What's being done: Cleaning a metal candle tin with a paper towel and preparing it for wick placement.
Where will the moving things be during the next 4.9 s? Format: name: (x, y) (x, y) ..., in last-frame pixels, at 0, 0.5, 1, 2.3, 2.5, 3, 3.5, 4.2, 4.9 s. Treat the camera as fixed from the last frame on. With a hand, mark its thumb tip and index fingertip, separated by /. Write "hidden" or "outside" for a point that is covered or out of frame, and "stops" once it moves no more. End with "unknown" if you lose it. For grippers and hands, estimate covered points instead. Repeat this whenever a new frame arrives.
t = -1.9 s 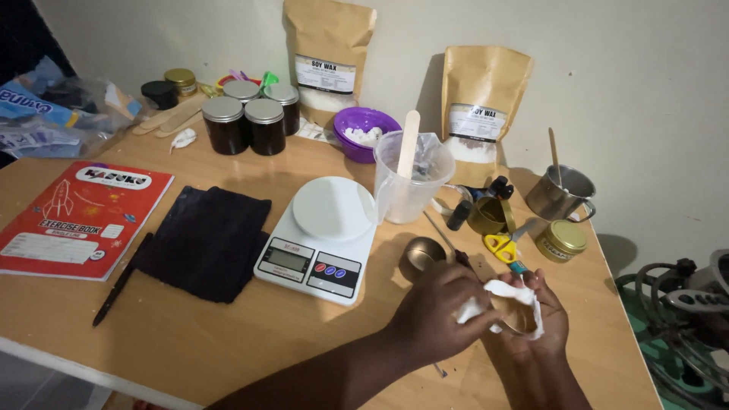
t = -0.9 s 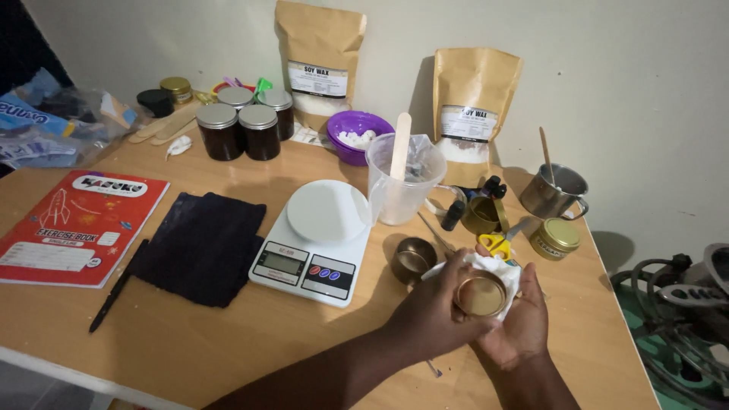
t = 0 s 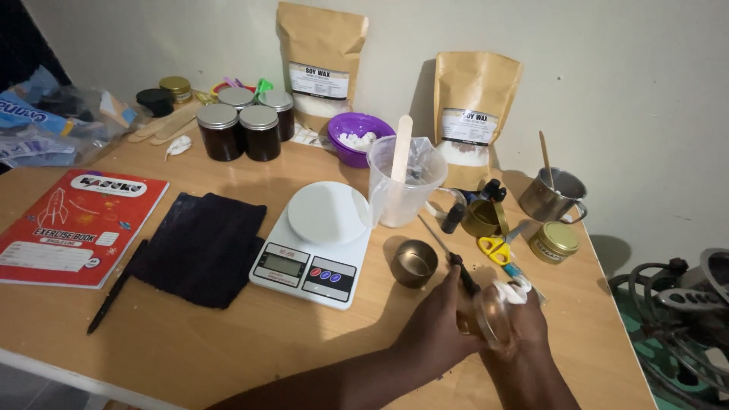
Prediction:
white paper towel: (513, 293) (503, 305) (502, 308) (477, 289) (481, 290) (466, 286) (479, 281) (525, 252) (488, 289)
bronze metal candle tin: (415, 263) (415, 263) (415, 263) (415, 263) (415, 263) (415, 263) (415, 263) (415, 261) (452, 279)
left hand: (500, 335)/(460, 271) (479, 321)/(491, 314) unknown
right hand: (492, 290)/(496, 289) (524, 284)/(519, 289) (512, 285)/(514, 283) (496, 264)/(487, 252) (498, 259)/(489, 254) (494, 262)/(483, 248) (502, 253)/(487, 244) (522, 256)/(546, 238) (476, 295)/(473, 275)

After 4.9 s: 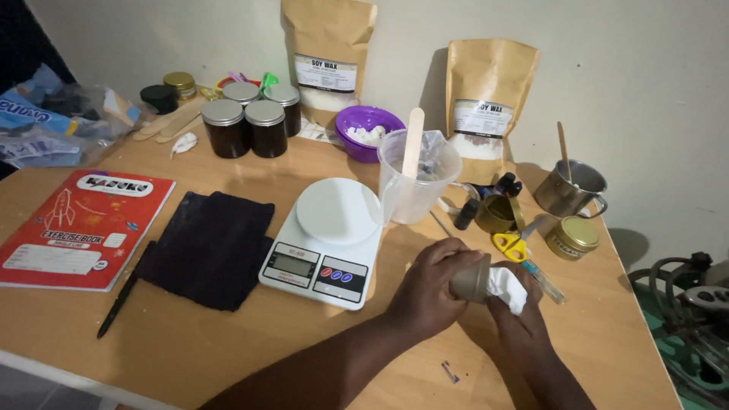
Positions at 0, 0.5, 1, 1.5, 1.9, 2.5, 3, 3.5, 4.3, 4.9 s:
white paper towel: (507, 288) (574, 268) (452, 272) (441, 245) (445, 325) (473, 302) (448, 332) (509, 303) (518, 301) (518, 301)
bronze metal candle tin: (470, 279) (407, 212) (370, 195) (386, 201) (410, 224) (425, 242) (430, 245) (444, 262) stops
black-handled screwdriver: (448, 231) (448, 231) (448, 231) (456, 227) (465, 233) stops
left hand: (462, 294)/(481, 254) (426, 230)/(393, 200) (385, 205)/(363, 186) (405, 217)/(374, 195) (428, 244)/(401, 209) (443, 267)/(423, 234) (412, 221)/(440, 246) (454, 287)/(438, 247) (453, 287)/(434, 235) (451, 289)/(429, 241)
right hand: (495, 294)/(490, 273) (574, 277)/(585, 267) (424, 298)/(440, 267) (420, 270)/(425, 240) (464, 309)/(450, 304) (505, 285)/(501, 266) (439, 333)/(438, 313) (520, 291)/(514, 296) (512, 218)/(530, 217) (524, 229)/(523, 245)

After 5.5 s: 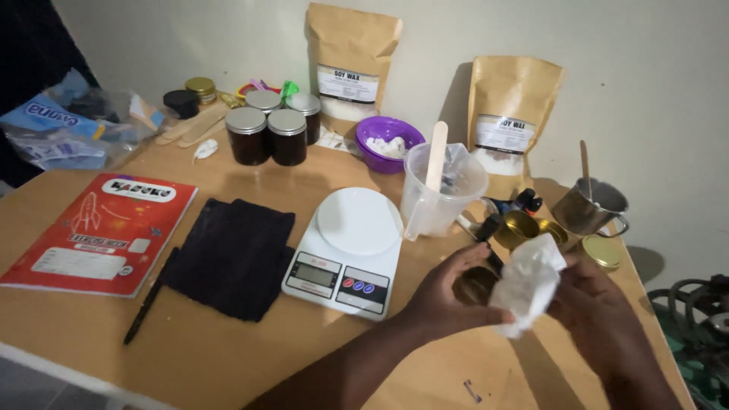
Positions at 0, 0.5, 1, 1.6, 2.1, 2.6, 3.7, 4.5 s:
white paper towel: (529, 282) (412, 214) (382, 166) (350, 168) (366, 187) stops
roll of white tape: hidden hidden hidden hidden (489, 202) (599, 268) (516, 298) (519, 293)
left hand: (506, 316)/(484, 246) (397, 216)/(397, 209) (389, 189)/(374, 171) (394, 183)/(380, 185) (402, 191)/(380, 157) (504, 310)/(494, 268) (492, 312)/(500, 324) (501, 332)/(509, 304)
right hand: (545, 277)/(536, 271) (458, 247)/(459, 239) (457, 243)/(456, 239) (462, 212)/(467, 206) (494, 201)/(494, 194) (641, 229)/(632, 226) (549, 282)/(520, 276) (531, 267)/(513, 271)

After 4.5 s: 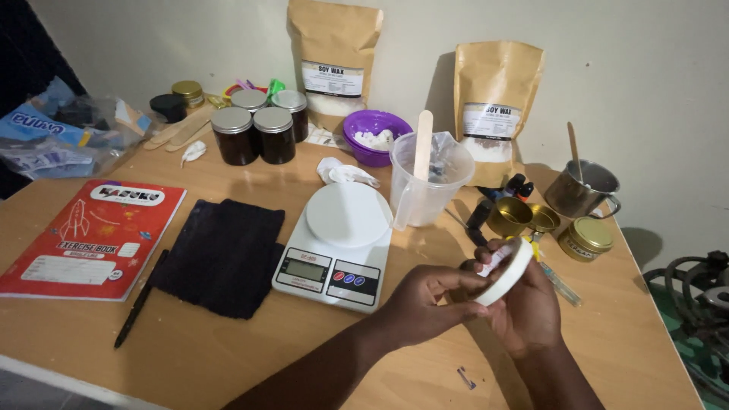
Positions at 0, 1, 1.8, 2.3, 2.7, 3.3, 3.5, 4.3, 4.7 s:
roll of white tape: (503, 272) (491, 274) (488, 290) (498, 277) (489, 290) (489, 278) (494, 277) (483, 295) (493, 292)
left hand: (486, 311)/(493, 284) (493, 324)/(506, 311) (489, 314)/(503, 295) (495, 325)/(509, 312) (490, 311)/(502, 303) (488, 316)/(504, 301) (491, 321)/(505, 305) (487, 308)/(499, 298) (497, 334)/(510, 318)
right hand: (515, 246)/(497, 251) (496, 263)/(487, 230) (487, 275)/(488, 254) (488, 256)/(488, 230) (483, 277)/(485, 250) (484, 266)/(489, 235) (485, 262)/(488, 236) (485, 272)/(483, 260) (490, 267)/(488, 254)

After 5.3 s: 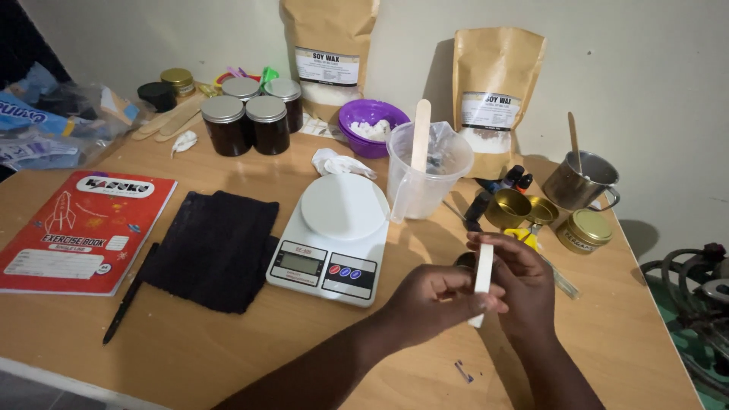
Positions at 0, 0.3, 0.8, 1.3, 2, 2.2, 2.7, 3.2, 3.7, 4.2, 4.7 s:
roll of white tape: (482, 282) (482, 269) (497, 277) (476, 298) (489, 287) (493, 288) (481, 293) (488, 282) (500, 290) (482, 290) (491, 280)
left hand: (492, 303)/(501, 299) (490, 304)/(501, 288) (501, 336)/(509, 315) (485, 295)/(499, 288) (497, 331)/(510, 319) (502, 337)/(510, 331) (492, 307)/(505, 299) (494, 330)/(505, 321) (497, 333)/(509, 336) (489, 308)/(499, 299) (488, 312)/(500, 304)
right hand: (489, 255)/(481, 241) (491, 252)/(486, 238) (483, 254)/(485, 234) (482, 267)/(474, 260) (491, 258)/(485, 248) (489, 256)/(486, 241) (492, 264)/(484, 258) (494, 256)/(492, 246) (486, 259)/(488, 243) (489, 262)/(485, 256) (499, 254)/(495, 246)

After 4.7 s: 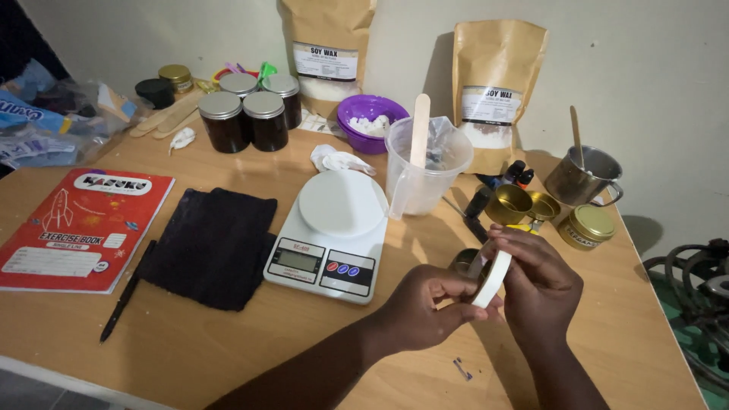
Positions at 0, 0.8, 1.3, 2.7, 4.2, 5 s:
roll of white tape: (491, 279) (502, 282) (488, 287) (471, 251) (466, 274) (467, 276)
left hand: (488, 311)/(501, 304) (489, 324)/(497, 328) (486, 301)/(497, 301) (467, 268)/(437, 244) (464, 296)/(456, 313) (468, 294)/(435, 306)
right hand: (500, 252)/(496, 244) (496, 248)/(499, 234) (496, 253)/(486, 247) (503, 260)/(485, 271) (475, 278)/(467, 299) (478, 279)/(468, 292)

